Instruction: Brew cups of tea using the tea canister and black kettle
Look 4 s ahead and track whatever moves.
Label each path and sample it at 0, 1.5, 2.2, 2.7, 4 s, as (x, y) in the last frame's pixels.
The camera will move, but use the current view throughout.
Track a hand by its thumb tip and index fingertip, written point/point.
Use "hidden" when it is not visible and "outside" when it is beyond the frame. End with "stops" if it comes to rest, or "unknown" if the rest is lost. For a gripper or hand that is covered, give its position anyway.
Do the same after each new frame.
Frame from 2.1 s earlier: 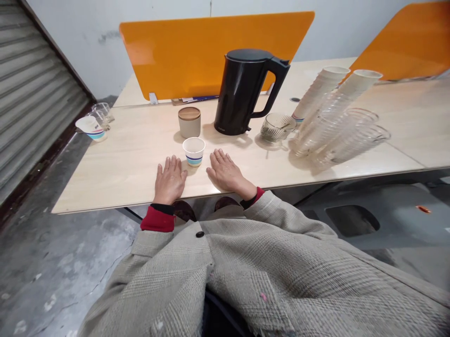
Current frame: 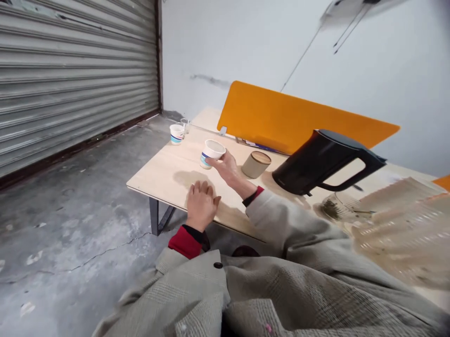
white paper cup with blue stripes: (212, 154) (172, 143) stops
right hand: (205, 158)/(211, 150) (169, 148)/(174, 143) (168, 147)/(174, 143) (171, 148)/(176, 141) outside

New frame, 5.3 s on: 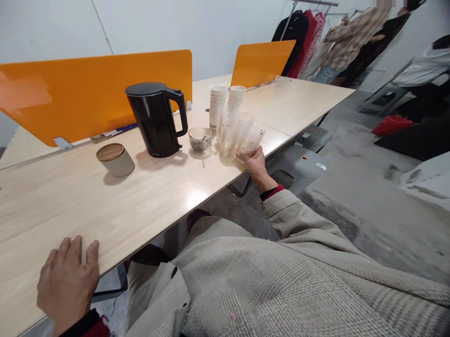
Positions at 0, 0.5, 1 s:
right hand: (235, 153)/(247, 145) (217, 166)/(220, 158) (163, 151)/(170, 141)

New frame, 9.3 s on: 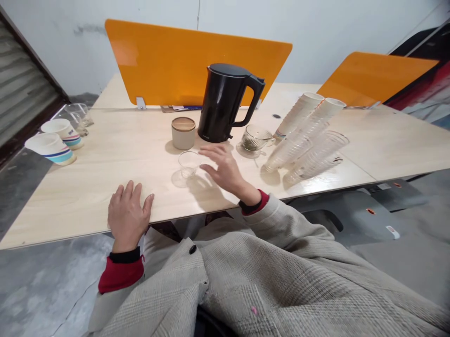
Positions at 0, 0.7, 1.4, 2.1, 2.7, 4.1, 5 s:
beige tea canister: (184, 136) (184, 136) (184, 136) (183, 136) (210, 167) (195, 190) (192, 187)
round wooden canister lid: (184, 124) (184, 124) (184, 124) (182, 124) (217, 151) (213, 169) (240, 174)
left hand: (150, 195)/(142, 184) (150, 194)/(142, 184) (150, 194)/(143, 184) (151, 195)/(143, 185) (153, 195)/(142, 182) (206, 204)/(182, 177) (202, 200)/(180, 176)
right hand: (199, 164)/(196, 155) (188, 176)/(189, 152) (197, 167)/(198, 140) (175, 135)/(181, 113) (205, 176)/(201, 134) (205, 178)/(205, 151) (242, 144)/(265, 129)

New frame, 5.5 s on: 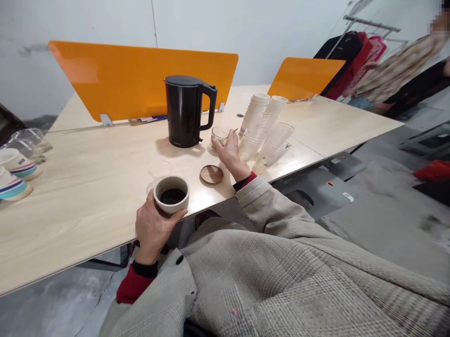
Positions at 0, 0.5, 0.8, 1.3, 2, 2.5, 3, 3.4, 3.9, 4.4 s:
small gold spoon: (231, 134) (224, 132) (223, 131) (214, 145) (178, 190) (176, 189) (176, 188) (175, 190) (184, 181) (186, 177)
right hand: (212, 139)/(226, 128) (223, 131)/(223, 125) (226, 125)/(226, 118) (235, 141)/(240, 139) (185, 184)/(183, 186) (181, 181)/(182, 183) (182, 178)/(182, 180) (179, 181)/(179, 185) (195, 169)/(196, 171) (198, 165)/(201, 166)

